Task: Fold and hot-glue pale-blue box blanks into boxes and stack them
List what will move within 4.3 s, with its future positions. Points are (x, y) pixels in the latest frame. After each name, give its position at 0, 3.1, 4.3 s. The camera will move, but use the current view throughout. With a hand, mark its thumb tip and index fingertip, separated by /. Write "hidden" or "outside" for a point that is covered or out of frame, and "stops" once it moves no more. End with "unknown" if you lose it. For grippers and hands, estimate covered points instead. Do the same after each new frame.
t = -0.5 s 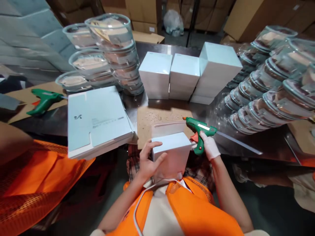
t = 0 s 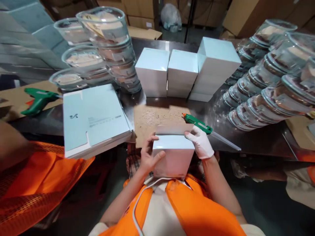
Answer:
pale-blue cardboard box: (172, 154) (197, 119) (179, 140)
clear lidded glass bowl: (305, 82) outside hidden
left hand: (163, 150)/(155, 139) (187, 141)/(175, 111) (170, 154)/(165, 141)
right hand: (185, 132)/(181, 129) outside/(314, 133) (194, 132)/(204, 118)

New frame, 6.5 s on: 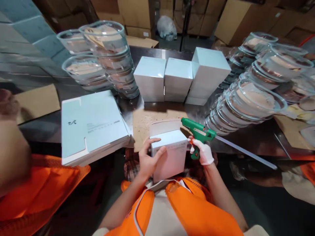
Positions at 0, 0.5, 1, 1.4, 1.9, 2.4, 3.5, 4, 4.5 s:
green hot glue gun: (198, 132) (190, 132) stops
pale-blue cardboard box: (169, 153) (176, 158) (171, 159) (164, 151) (179, 48) (182, 59) stops
pale-blue cardboard box: (92, 123) (92, 123) (92, 123) (92, 123) (92, 123) (93, 122) (157, 170) (166, 147) (172, 159)
left hand: (164, 147)/(159, 143) (166, 150)/(162, 145) (167, 151)/(163, 150) (149, 133)/(147, 135) (142, 143)/(126, 128) (79, 125)/(69, 132) (151, 182)/(145, 153) (159, 167)/(154, 153) unknown
right hand: (193, 138)/(189, 142) (185, 134)/(184, 128) (179, 153)/(175, 146) (181, 170)/(184, 158) (180, 75)/(184, 52) (182, 117)/(181, 107) (165, 171)/(168, 174) (183, 163)/(195, 135) (186, 149)/(192, 140)

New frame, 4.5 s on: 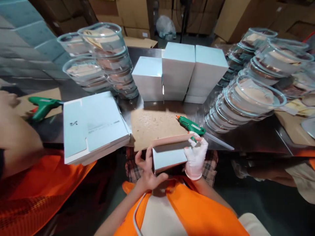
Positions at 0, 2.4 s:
pale-blue cardboard box: (171, 156) (165, 150)

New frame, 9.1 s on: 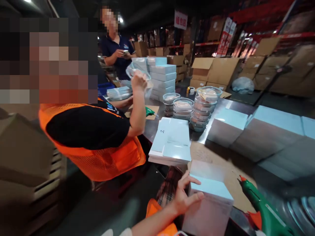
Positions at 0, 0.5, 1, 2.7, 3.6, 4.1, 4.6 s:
green hot glue gun: hidden outside hidden (262, 203) stops
pale-blue cardboard box: (209, 203) (226, 219) (233, 226) (237, 227) (227, 175) (250, 101) (233, 108)
left hand: (204, 196)/(200, 186) (215, 201)/(210, 194) (227, 217)/(224, 209) (217, 201)/(212, 196) (200, 140)/(207, 142) (178, 179)/(170, 163) (194, 188)/(189, 173)

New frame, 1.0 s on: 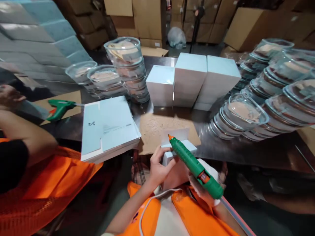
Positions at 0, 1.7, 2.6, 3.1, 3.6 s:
pale-blue cardboard box: (173, 164) (171, 166) (142, 136) (161, 38) (152, 55)
left hand: (175, 156)/(173, 153) (163, 153)/(163, 150) (104, 111)/(131, 109) (121, 162)/(104, 153) (144, 156)/(136, 147)

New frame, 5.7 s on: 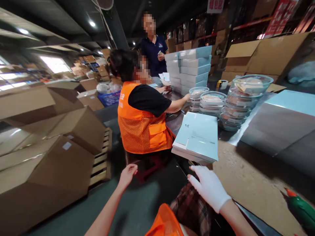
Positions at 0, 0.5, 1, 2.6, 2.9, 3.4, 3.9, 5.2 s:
left hand: (141, 164)/(138, 168) (180, 161)/(179, 162) (217, 186)/(220, 181) (241, 222)/(230, 216) (217, 193)/(214, 192) (160, 166)/(159, 159) (188, 191)/(183, 190) (173, 180)/(174, 176)
right hand: (190, 174)/(189, 168) (202, 174)/(200, 157) (210, 195)/(208, 175) (196, 209)/(195, 204) (200, 226)/(196, 216) (196, 222)/(186, 199) (193, 217)/(188, 203) (171, 173)/(173, 176)

